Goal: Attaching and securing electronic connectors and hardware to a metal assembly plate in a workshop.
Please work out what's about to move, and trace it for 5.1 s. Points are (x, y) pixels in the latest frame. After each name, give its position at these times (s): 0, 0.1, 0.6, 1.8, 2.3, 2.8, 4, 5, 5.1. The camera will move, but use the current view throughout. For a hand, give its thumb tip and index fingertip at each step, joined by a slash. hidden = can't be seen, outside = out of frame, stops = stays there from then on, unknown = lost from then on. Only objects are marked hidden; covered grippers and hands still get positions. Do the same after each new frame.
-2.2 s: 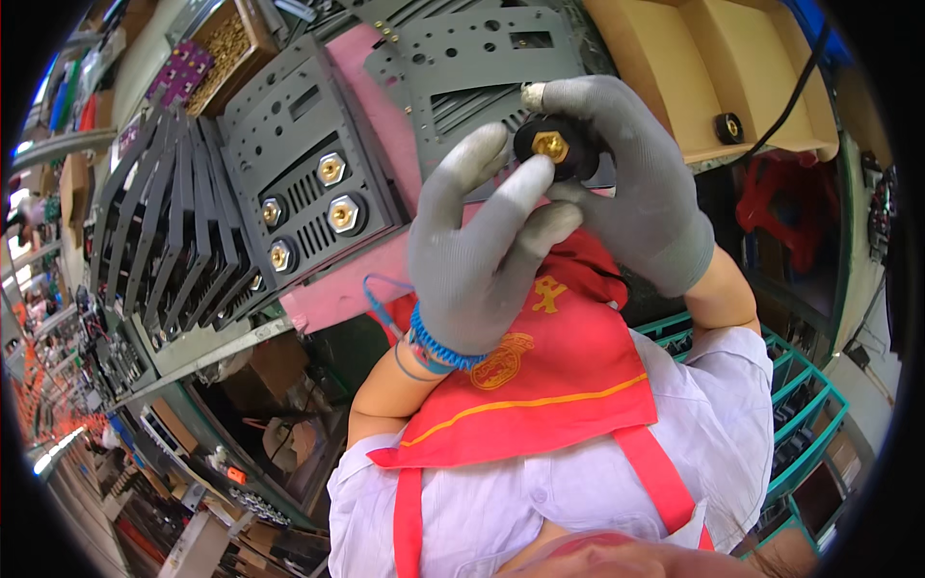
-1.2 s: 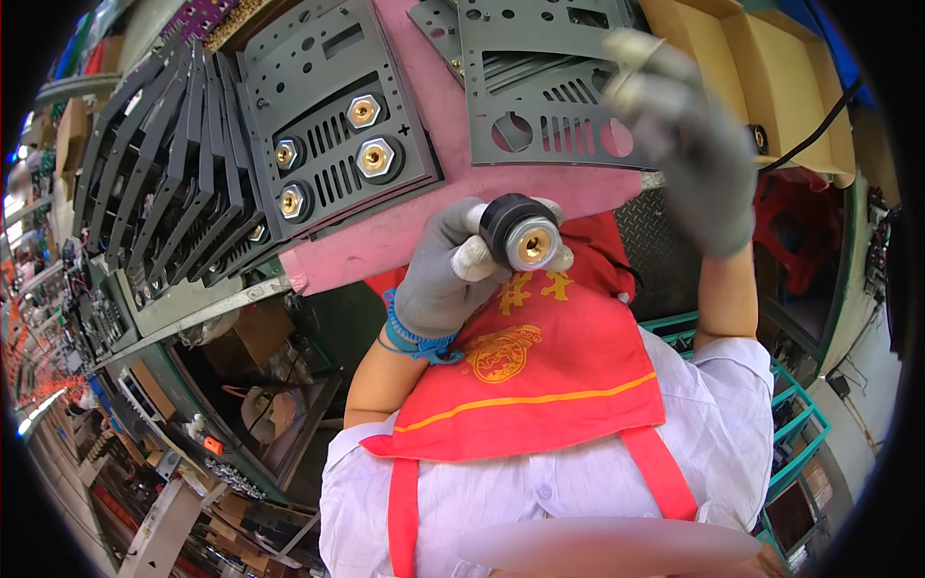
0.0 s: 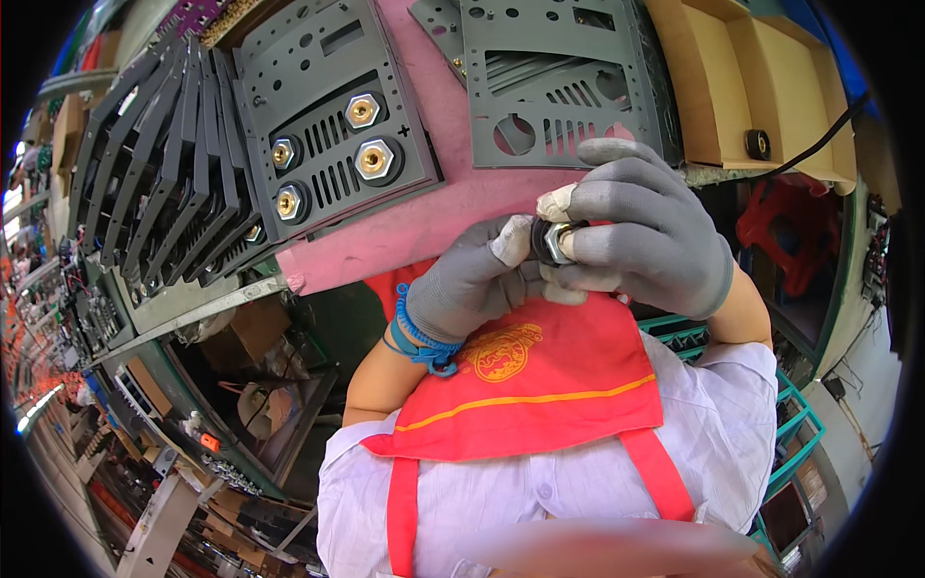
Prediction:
black socket connector with brass core: (543, 240) (540, 235) (533, 196) (545, 186) (551, 182) (559, 185) (523, 145) (524, 117) (524, 117)
silver hex nut with black collar: (559, 241) (558, 234) (538, 82) (549, 143) (548, 182) (559, 184) (522, 146) (524, 117) (524, 117)
black socket connector with brass core: (757, 144) (757, 144) (757, 144) (757, 144) (757, 144) (757, 144) (758, 145) (723, 120) (681, 131)
gray perforated metal plate: (554, 75) (554, 75) (554, 75) (576, 108) (582, 104) (598, 110) (552, 84) (533, 55) (533, 55)
left hand: (519, 224)/(574, 228) (516, 225)/(581, 228) (496, 203)/(540, 195) (494, 192)/(548, 183) (490, 186)/(554, 175) (505, 190)/(560, 192) (440, 169)/(511, 149) (599, 281)/(625, 228) (623, 260)/(637, 208)
right hand: (570, 274)/(578, 241) (566, 269)/(574, 225) (546, 106)/(557, 78) (573, 185)/(571, 155) (589, 210)/(568, 185) (582, 229)/(575, 183) (767, 125)/(771, 100) (750, 95)/(690, 80) (727, 110)/(657, 98)

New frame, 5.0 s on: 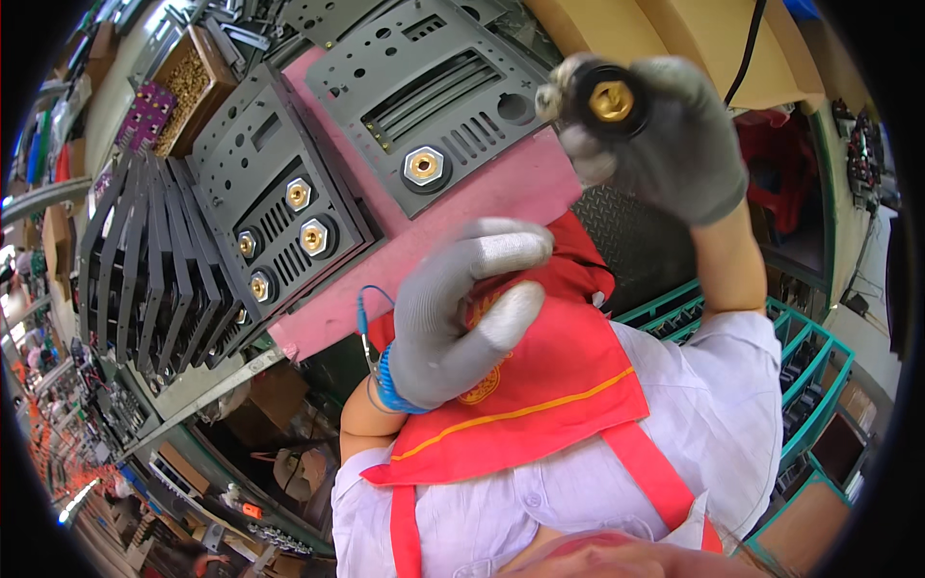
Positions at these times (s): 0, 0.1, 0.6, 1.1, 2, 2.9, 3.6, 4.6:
black socket connector with brass core: (423, 168) (423, 168) (423, 168) (423, 168) (423, 168) (418, 173) (411, 137) (435, 141)
silver hex nut with black collar: (423, 168) (423, 168) (423, 168) (423, 168) (423, 168) (418, 174) (411, 139) (435, 143)
black socket connector with brass core: (610, 101) (568, 129) (527, 237) (509, 249) (520, 214) (538, 205) (513, 162) (536, 162)
silver hex nut with black collar: hidden hidden (558, 227) (530, 253) (539, 214) (463, 130) (513, 154) (536, 161)
gray perforated metal plate: (426, 101) (426, 101) (426, 101) (426, 101) (426, 101) (482, 129) (484, 101) (499, 103)
left hand: (530, 297)/(541, 241) (550, 271)/(539, 221) (549, 291)/(520, 225) (476, 287)/(535, 222) (488, 224)/(544, 206) (493, 217)/(540, 205) (466, 149)/(514, 145) (521, 166)/(538, 165)
right hand: (643, 60)/(572, 72) (620, 87)/(540, 104) (543, 259)/(535, 202) (599, 159)/(579, 137) (548, 257)/(548, 210) (481, 151)/(474, 121) (537, 173)/(526, 142) (552, 186)/(553, 154)

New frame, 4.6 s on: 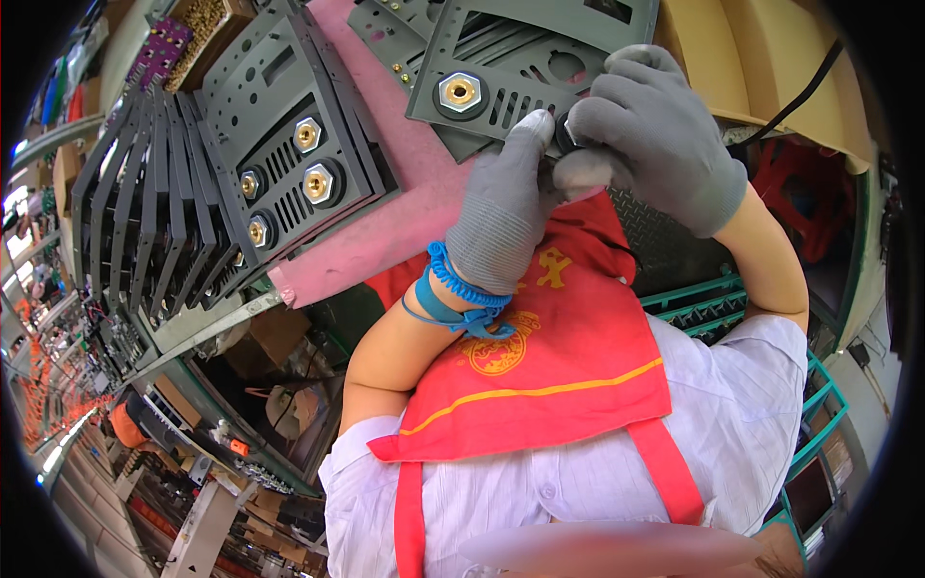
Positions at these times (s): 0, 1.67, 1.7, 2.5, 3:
black socket connector with brass core: (460, 94) (469, 95) (470, 92) (237, 231) (240, 243)
silver hex nut with black collar: (460, 95) (469, 95) (470, 92) (238, 232) (240, 243)
black socket connector with brass core: (572, 131) (589, 136) (589, 134) (338, 178) (306, 177)
silver hex nut with black collar: (572, 130) (589, 133) (589, 131) (338, 178) (306, 177)
gray perforated metal plate: (538, 61) (543, 62) (545, 59) (250, 142) (251, 147)
left hand: (555, 133)/(574, 134) (544, 115)/(582, 132) (545, 116)/(581, 131) (364, 274)/(427, 239) (449, 288)/(493, 267)
right hand: (587, 161)/(593, 126) (641, 169)/(636, 140) (631, 166)/(626, 142) (340, 203)/(278, 195) (651, 55)/(687, 25)

